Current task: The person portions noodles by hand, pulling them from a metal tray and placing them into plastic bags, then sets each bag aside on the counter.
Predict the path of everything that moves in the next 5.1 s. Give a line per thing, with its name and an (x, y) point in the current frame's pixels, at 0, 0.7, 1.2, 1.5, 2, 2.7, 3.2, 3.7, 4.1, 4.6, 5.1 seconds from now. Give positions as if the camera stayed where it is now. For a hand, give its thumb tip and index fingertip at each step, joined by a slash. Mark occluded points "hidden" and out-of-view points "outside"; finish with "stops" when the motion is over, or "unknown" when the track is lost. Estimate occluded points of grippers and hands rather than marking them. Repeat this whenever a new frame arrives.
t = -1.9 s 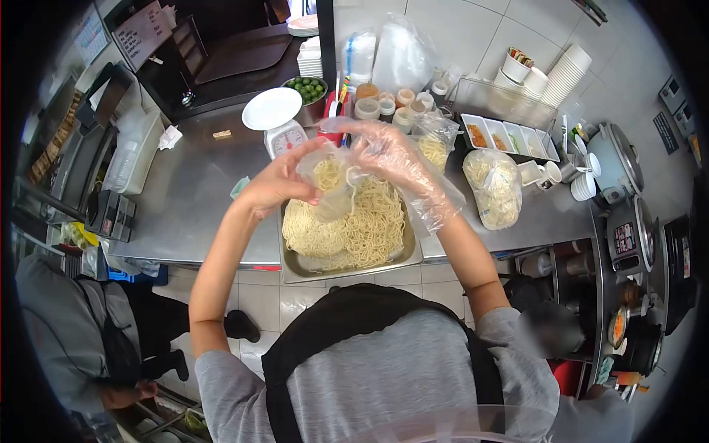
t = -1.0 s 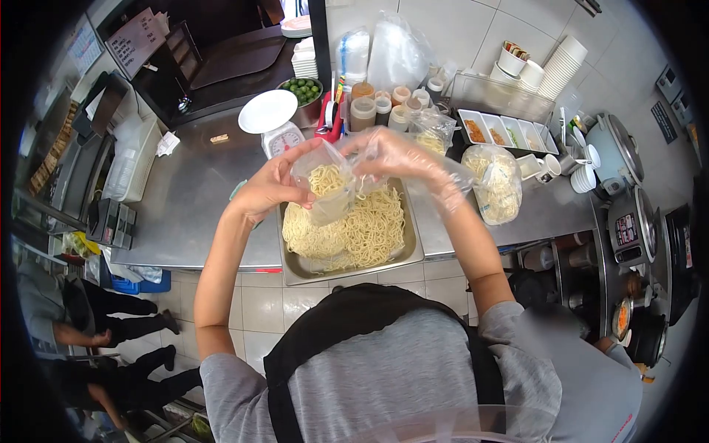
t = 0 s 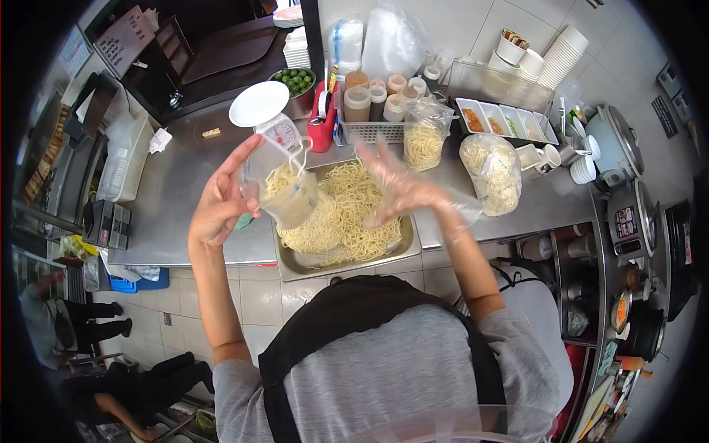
clear plastic portion bag: (285, 188) (289, 189) (298, 185) (298, 184) (309, 183) (320, 172) (325, 169) (270, 146) (230, 87) (248, 101) (265, 98)
handful of yellow noodles: hidden (360, 191) (358, 164) (366, 120) (371, 20) (295, 65) (324, 156) hidden hidden hidden hidden
left hand: (256, 205)/(259, 139) (266, 198)/(269, 138) (273, 196)/(280, 139) (282, 190)/(285, 133) (291, 184)/(296, 127) (299, 148)/(298, 103) (296, 160)/(297, 114) (220, 112)/(236, 72) (229, 57)/(236, 45) (291, 97)/(291, 83) (401, 247)/(397, 247)
right hand: (375, 219)/(360, 139) (352, 205)/(348, 187) (375, 170)/(372, 149) (388, 109)/(374, 86) outside (302, 59)/(290, 39) (323, 127)/(306, 110) (337, 89)/(333, 81) (372, 183)/(363, 177) (392, 167)/(387, 134) (398, 145)/(404, 126)

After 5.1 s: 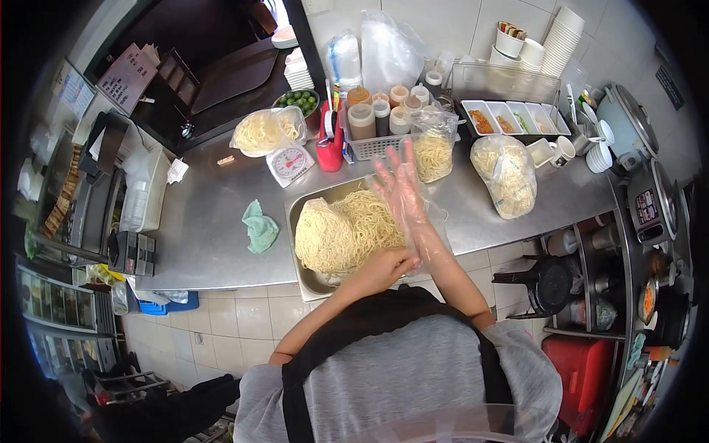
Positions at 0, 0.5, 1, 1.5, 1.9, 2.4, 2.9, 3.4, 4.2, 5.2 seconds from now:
clear plastic portion bag: (266, 132) (268, 128) (294, 141) (336, 213) (333, 219) (332, 226) (336, 237) (349, 238) (291, 187) (268, 128)
small clump of yellow noodles: hidden hidden hidden hidden hidden hidden hidden (344, 205) (378, 123) hidden
left hand: (415, 263)/(412, 263) (268, 122)/(267, 105) (254, 112)/(258, 83) (320, 222)/(319, 172) (320, 228)/(310, 177) (329, 236)/(318, 188) (355, 249)/(349, 189) (351, 246)/(341, 188) (266, 171)/(268, 121) (290, 133)/(291, 114)
right hand: (400, 163)/(407, 141) (411, 149)/(409, 142) (443, 209)/(441, 204) (409, 204)/(409, 194) (437, 204)/(434, 196) (428, 205)/(423, 192) (368, 243)/(368, 234) (354, 209)/(343, 193) (382, 115)/(372, 100) (403, 244)/(397, 212)

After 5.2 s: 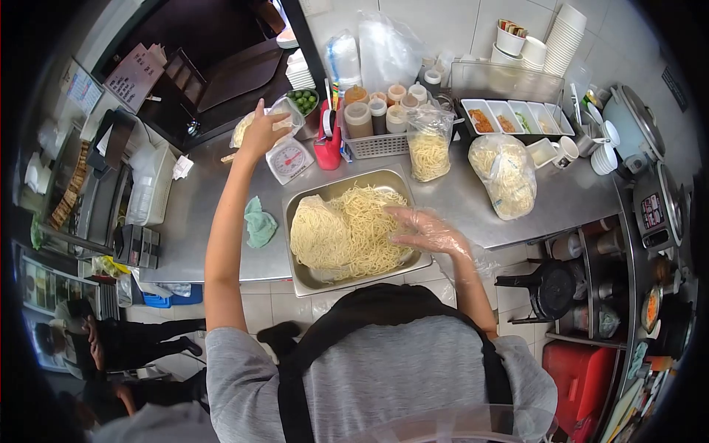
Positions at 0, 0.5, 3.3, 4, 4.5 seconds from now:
clear plastic portion bag: (264, 126) (272, 124) (285, 192) (274, 195) (274, 198)
few noodle strands: hidden hidden hidden (361, 198) (343, 169)
left hand: (286, 131)/(287, 113) (271, 121)/(267, 103) (256, 192)/(260, 139) (245, 198)/(245, 147) (243, 202)/(243, 149)
right hand: (393, 241)/(388, 209) (403, 223)/(399, 206) (154, 19)/(163, 16) (361, 204)/(361, 201) (334, 147)/(340, 141)

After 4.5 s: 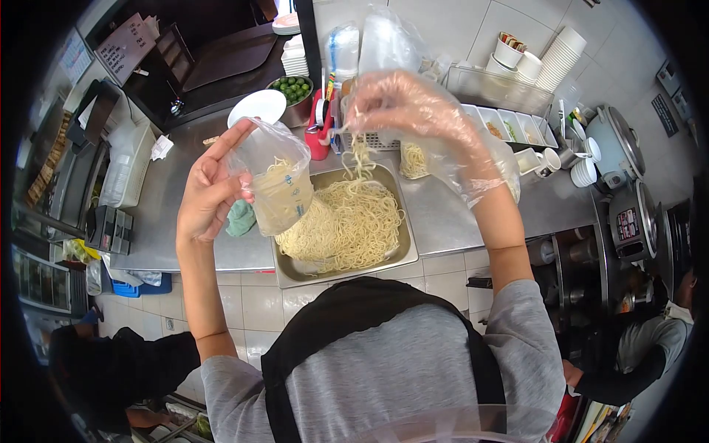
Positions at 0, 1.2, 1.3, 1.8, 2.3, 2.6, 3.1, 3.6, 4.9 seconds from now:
clear plastic portion bag: (278, 179) (293, 187) (289, 184) (248, 146) (244, 101) (264, 108) (273, 109) (311, 89) (433, 171)
left hand: (246, 181)/(248, 124) (265, 183)/(269, 123) (261, 179)/(265, 121) (210, 122)/(221, 83) (231, 80)/(237, 64) (265, 91)/(268, 73) (285, 106)/(285, 91) (289, 49)/(297, 32) (339, 2)/outside
right hand: (353, 132)/(357, 127) (324, 147)/(281, 92) (342, 185)/(301, 138) (357, 177)/(350, 185) (345, 191)/(347, 192) (354, 204)/(354, 200) (352, 228)/(351, 213) (457, 187)/(487, 156) (502, 211)/(509, 201)

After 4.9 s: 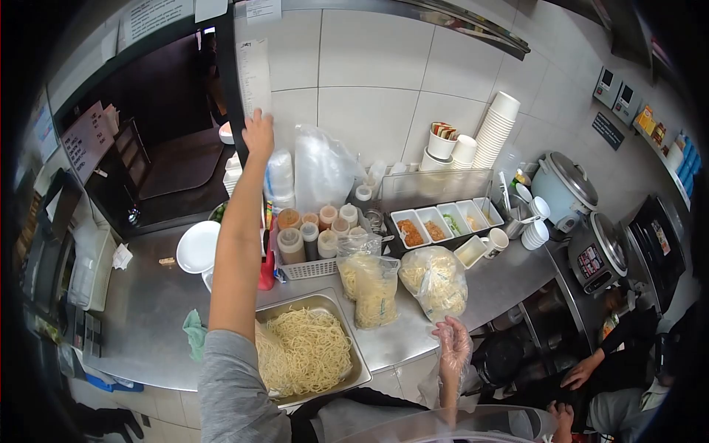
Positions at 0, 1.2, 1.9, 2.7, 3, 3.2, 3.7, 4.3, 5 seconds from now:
clear plastic portion bag: hidden (239, 327) (202, 367) (204, 370) (192, 384) (208, 405) (215, 412) (272, 391) (283, 340)
large handful of yellow noodles: hidden hidden (301, 344) (304, 344) (303, 334) (302, 332) (301, 314) (263, 233) (208, 262)
left hand: (269, 124)/(269, 120) (238, 337)/(225, 323) (202, 380)/(182, 361) (201, 393)/(191, 372) (184, 403)/(175, 380) (190, 423)/(187, 403) (193, 419)/(183, 386) (251, 410)/(253, 363) (248, 333)/(253, 302)
right hand: (442, 330)/(449, 317) (255, 345)/(265, 281) (302, 346)/(298, 330) (311, 359)/(301, 330) (311, 351)/(301, 321) (306, 347)/(306, 307) (299, 317)/(307, 266) (375, 346)/(364, 329) (198, 187)/(198, 155)

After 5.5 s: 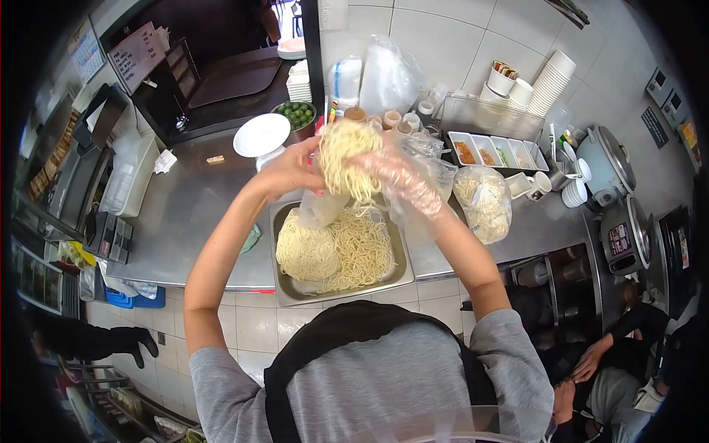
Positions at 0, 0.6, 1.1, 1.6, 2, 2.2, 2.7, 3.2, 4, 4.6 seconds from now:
clear plastic portion bag: (325, 199) (355, 214) (336, 198) (322, 198) (299, 199) (300, 199) (300, 203) (308, 199) (325, 214) (306, 207)
large handful of yellow noodles: (350, 157) (351, 202) hidden hidden hidden hidden hidden hidden hidden hidden
handful of yellow noodles: hidden hidden hidden hidden (362, 248) (362, 241) (364, 186) (336, 102) (336, 196) hidden
left hand: (327, 189)/(337, 153) (345, 216)/(356, 164) (322, 195)/(333, 145) (294, 199)/(308, 148) (278, 197)/(281, 144) (269, 201)/(275, 147) (275, 203)/(281, 151) (289, 194)/(295, 146) (311, 198)/(318, 148) (284, 205)/(285, 155)
right hand: (349, 160)/(343, 142) (355, 210)/(348, 200) (353, 189)/(330, 133) (367, 168)/(359, 136) (361, 264)/(362, 239) (367, 247)/(363, 230) (367, 183)/(359, 168) (371, 34)/(358, 19) (329, 178)/(317, 159) (321, 177)/(304, 131)

